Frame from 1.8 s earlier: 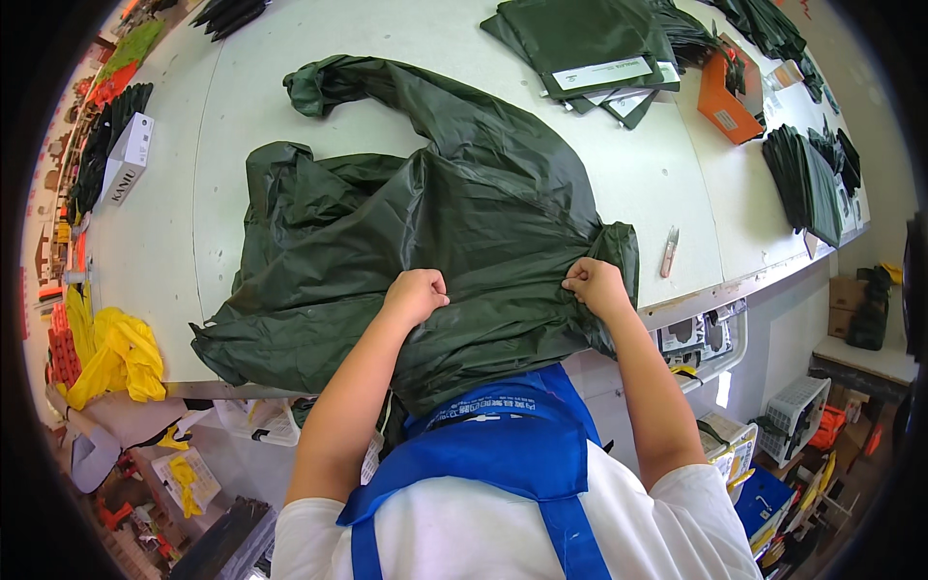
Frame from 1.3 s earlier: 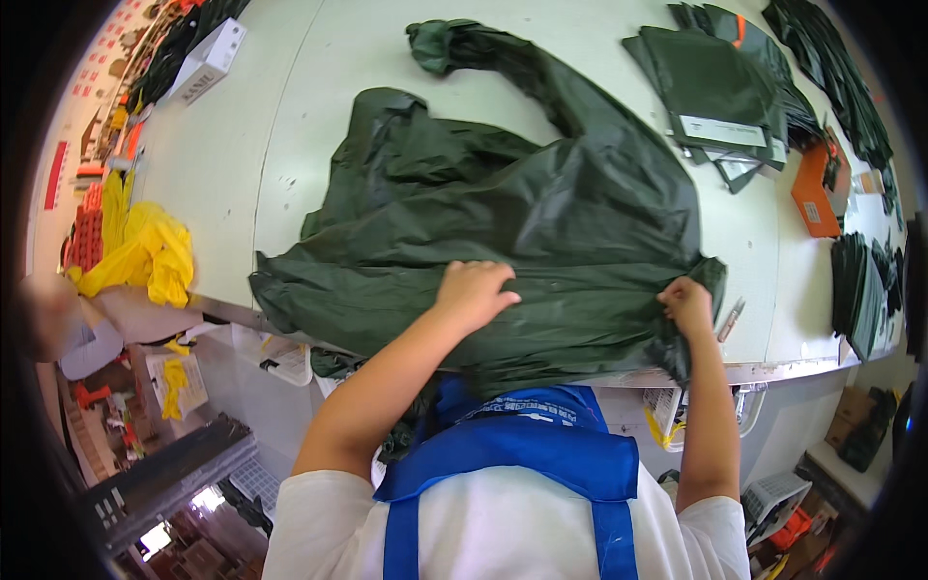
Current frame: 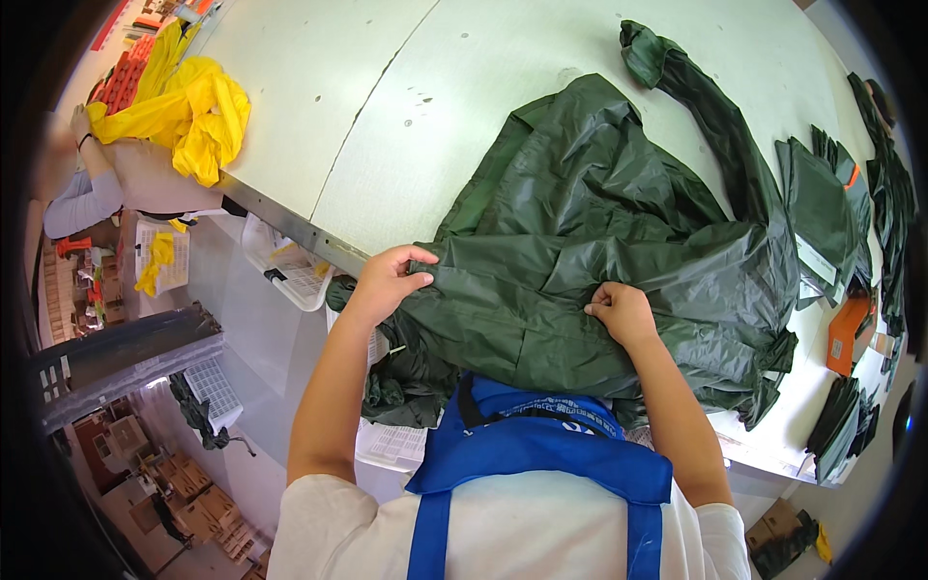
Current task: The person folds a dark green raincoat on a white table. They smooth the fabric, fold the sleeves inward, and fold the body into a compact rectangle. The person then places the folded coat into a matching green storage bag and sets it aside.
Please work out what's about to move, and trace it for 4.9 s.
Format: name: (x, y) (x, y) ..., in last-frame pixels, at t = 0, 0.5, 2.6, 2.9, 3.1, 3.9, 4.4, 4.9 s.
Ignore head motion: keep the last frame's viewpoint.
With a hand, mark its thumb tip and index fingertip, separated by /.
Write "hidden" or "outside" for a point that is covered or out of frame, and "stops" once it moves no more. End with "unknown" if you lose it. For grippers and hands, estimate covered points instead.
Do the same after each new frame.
dark green raincoat: (587, 261) (583, 263) hidden hidden (776, 60) (652, 193) (673, 191) (643, 194)

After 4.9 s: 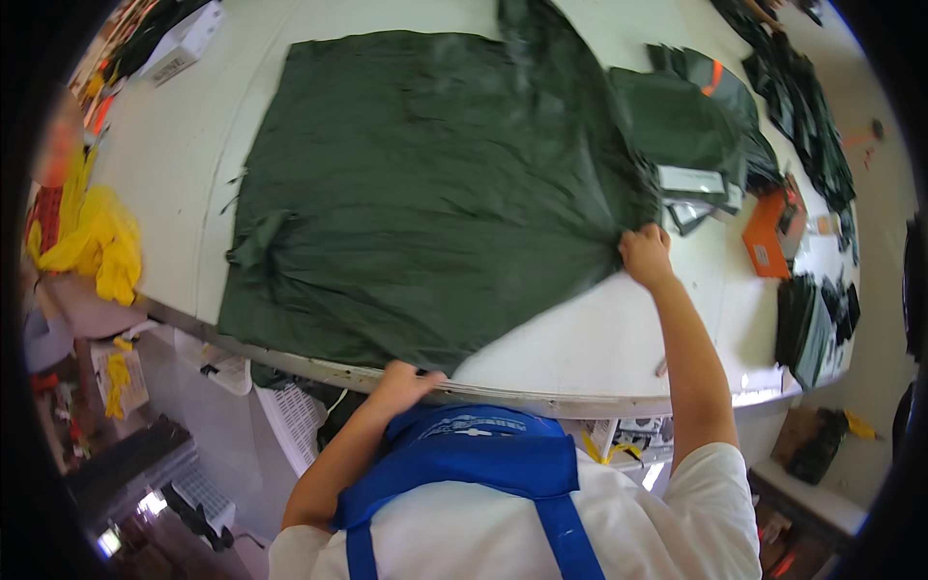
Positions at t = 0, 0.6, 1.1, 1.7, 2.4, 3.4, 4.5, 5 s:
dark green raincoat: (442, 196) (361, 209) (338, 217) (402, 195) (416, 213) (414, 217) (393, 214) (382, 219)
small thread snips: (661, 368) (661, 368) (661, 368) (661, 368) (565, 338) (641, 328) (645, 340) (645, 340)
left hand: (439, 382)/(432, 361) (264, 221)/(274, 221) (311, 274)/(349, 284) (438, 298)/(437, 277) (471, 316)/(454, 289) (443, 339)/(426, 314) (263, 310)/(266, 297) (266, 256)/(259, 256)
right hand: (628, 244)/(628, 243) (356, 283)/(351, 281) (454, 248)/(433, 253) (571, 282)/(565, 272) (552, 340)/(566, 305) (635, 326)/(652, 318) (430, 342)/(456, 286) (461, 369)/(480, 303)

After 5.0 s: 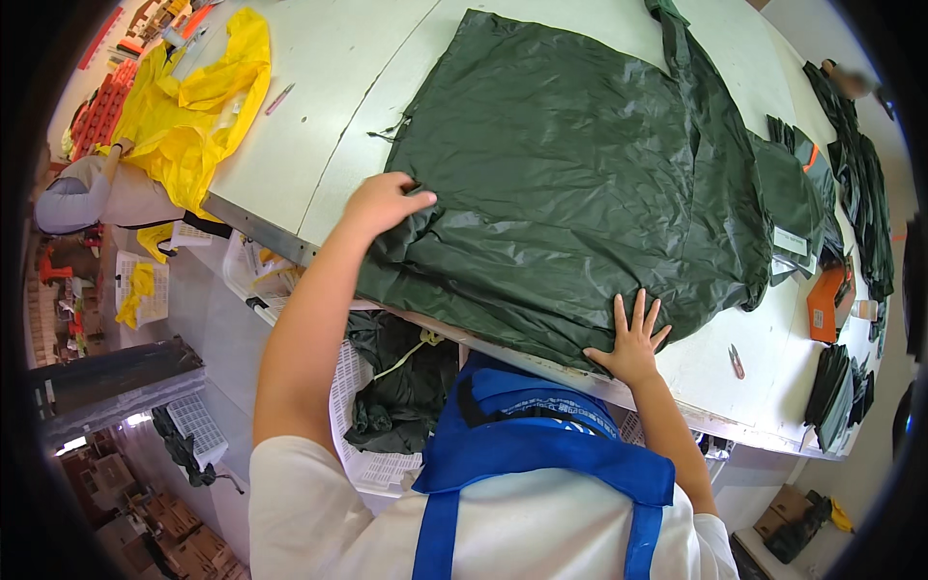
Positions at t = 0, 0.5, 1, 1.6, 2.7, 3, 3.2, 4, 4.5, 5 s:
dark green raincoat: (566, 196) (573, 199) (561, 197) (571, 206) (583, 214) (579, 227) (560, 246) (612, 229) (631, 211) (622, 199)
left hand: (427, 193)/(407, 193) (389, 223)/(382, 213) (394, 205)/(382, 192) (385, 266)/(369, 225) (367, 241)/(374, 243) (366, 271)/(353, 276) (349, 224)/(337, 221) (654, 143)/(652, 128) (663, 169)/(670, 157) (651, 236)/(653, 214)
right hand: (588, 356)/(621, 298) (637, 299)/(662, 274) unknown

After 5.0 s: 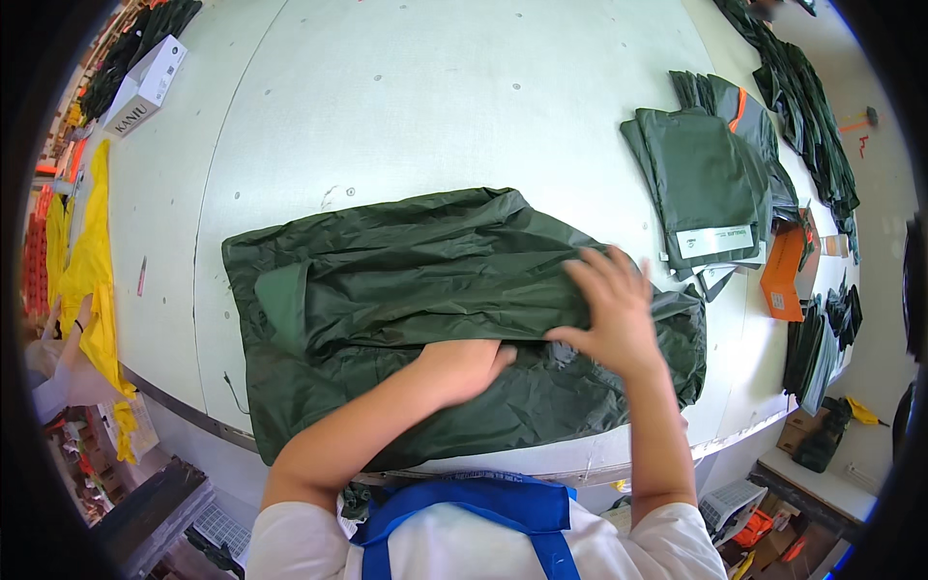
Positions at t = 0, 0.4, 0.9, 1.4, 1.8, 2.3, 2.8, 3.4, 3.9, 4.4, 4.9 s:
dark green raincoat: (464, 319) (474, 338) (478, 366) (429, 353) (427, 354) (424, 359) (484, 366) (497, 330) (450, 294) (445, 362) (419, 449)
small thread snips: hidden hidden (707, 429) (582, 322) (560, 333) (555, 344) (666, 231) (668, 239) stops
left hand: (512, 354)/(513, 315) (495, 213)/(482, 214) (536, 292)/(538, 282) (537, 324)/(525, 297) (535, 334)/(516, 311) (539, 342)/(519, 319) (528, 306)/(484, 261) (483, 182)/(463, 181) (354, 182)/(325, 149) (316, 358)/(306, 338) (415, 538)/(407, 516)
right hand: (558, 331)/(577, 264) (689, 391)/(706, 361) (705, 432)/(703, 432) (589, 336)/(594, 304) (560, 341)/(570, 315) (551, 353)/(563, 331) (663, 245)/(672, 234) (659, 326)/(651, 315) (531, 284)/(533, 247) (568, 376)/(576, 345) (454, 507)/(449, 423)

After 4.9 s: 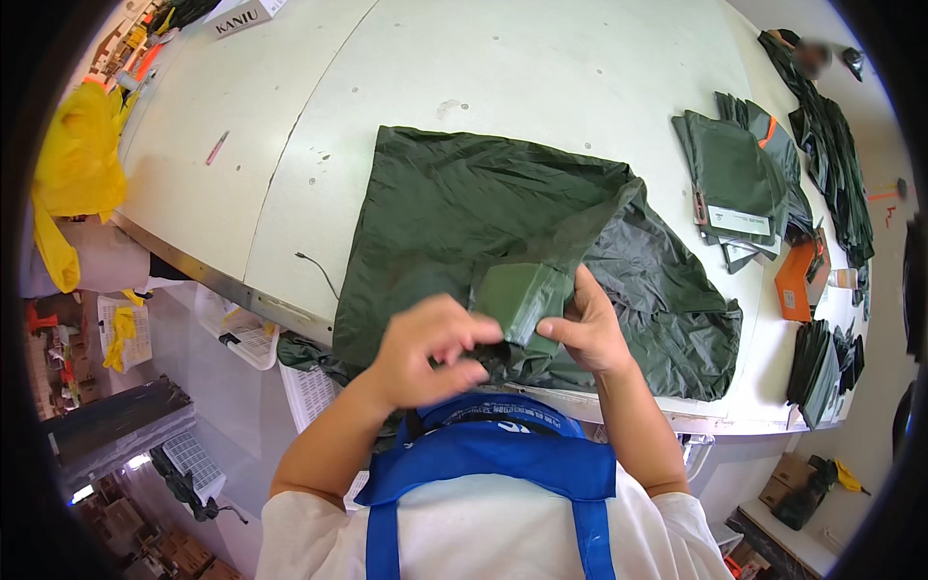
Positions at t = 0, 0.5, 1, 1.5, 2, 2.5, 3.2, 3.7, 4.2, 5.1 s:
dark green raincoat: (522, 254) (582, 275) (578, 257) (580, 263) (573, 263) (574, 265) (575, 268) (586, 261) (572, 262) (578, 268)
small thread snips: (700, 207) (700, 207) (703, 183) (608, 305) (610, 315) (601, 315) (687, 228) (616, 313) (605, 290) (682, 215)
left hand: (484, 367)/(489, 329) (547, 352)/(551, 323) (550, 323)/(553, 281) (559, 315)/(557, 275) (561, 324)/(560, 285) (564, 321)/(561, 316) (520, 341)/(531, 281) (540, 331)/(543, 306) (551, 333)/(556, 309) (559, 331)/(562, 309)
right hand: (537, 328)/(541, 255) (681, 243)/(689, 234) (705, 194)/(706, 189) (603, 324)/(605, 291) (606, 332)/(611, 301) (599, 333)/(607, 305) (680, 236)/(682, 223) (569, 328)/(574, 305) (583, 304)/(584, 288) (681, 219)/(686, 220)

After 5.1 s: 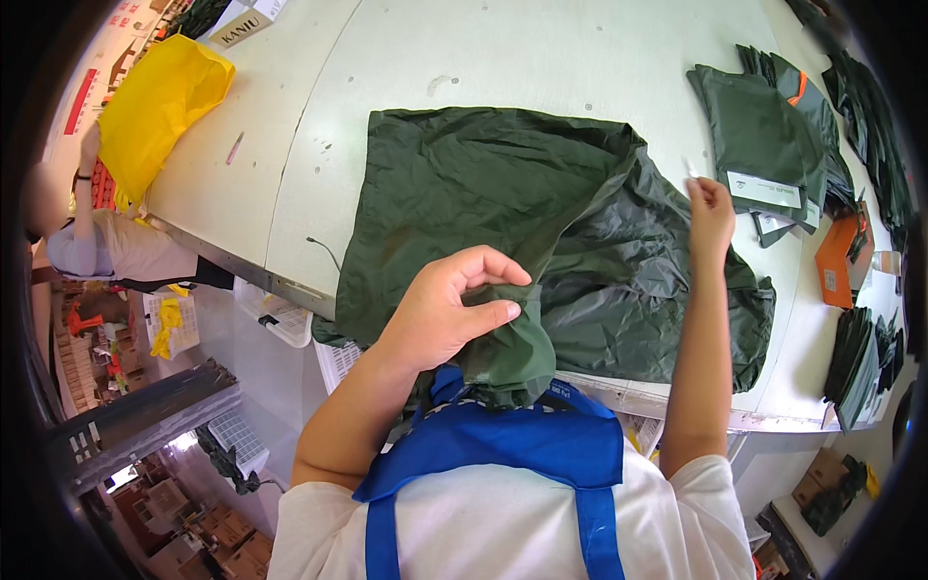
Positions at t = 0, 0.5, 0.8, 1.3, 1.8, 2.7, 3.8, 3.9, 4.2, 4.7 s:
dark green raincoat: (536, 239) (544, 231) (544, 236) (525, 242) (540, 241) (515, 216) (529, 206) (528, 203) (531, 218) (521, 272)
small thread snips: (692, 177) (723, 202) stops
left hand: (514, 309)/(521, 285) (532, 298)/(549, 291) (501, 296)/(507, 257) (530, 269)/(511, 235) (387, 169)/(387, 161) (394, 156)/(391, 151) (393, 123)/(387, 101) (392, 115)/(386, 91) (418, 102)/(430, 88) (348, 260)/(343, 259)
right hand: (690, 181)/(698, 182) (521, 335)/(533, 298) (574, 253)/(577, 257) (561, 216)/(576, 192) (657, 203)/(673, 177) (653, 144)/(663, 146) (670, 145)/(674, 148) (670, 147)/(674, 149) (671, 161)/(675, 131) (671, 379)/(671, 375)

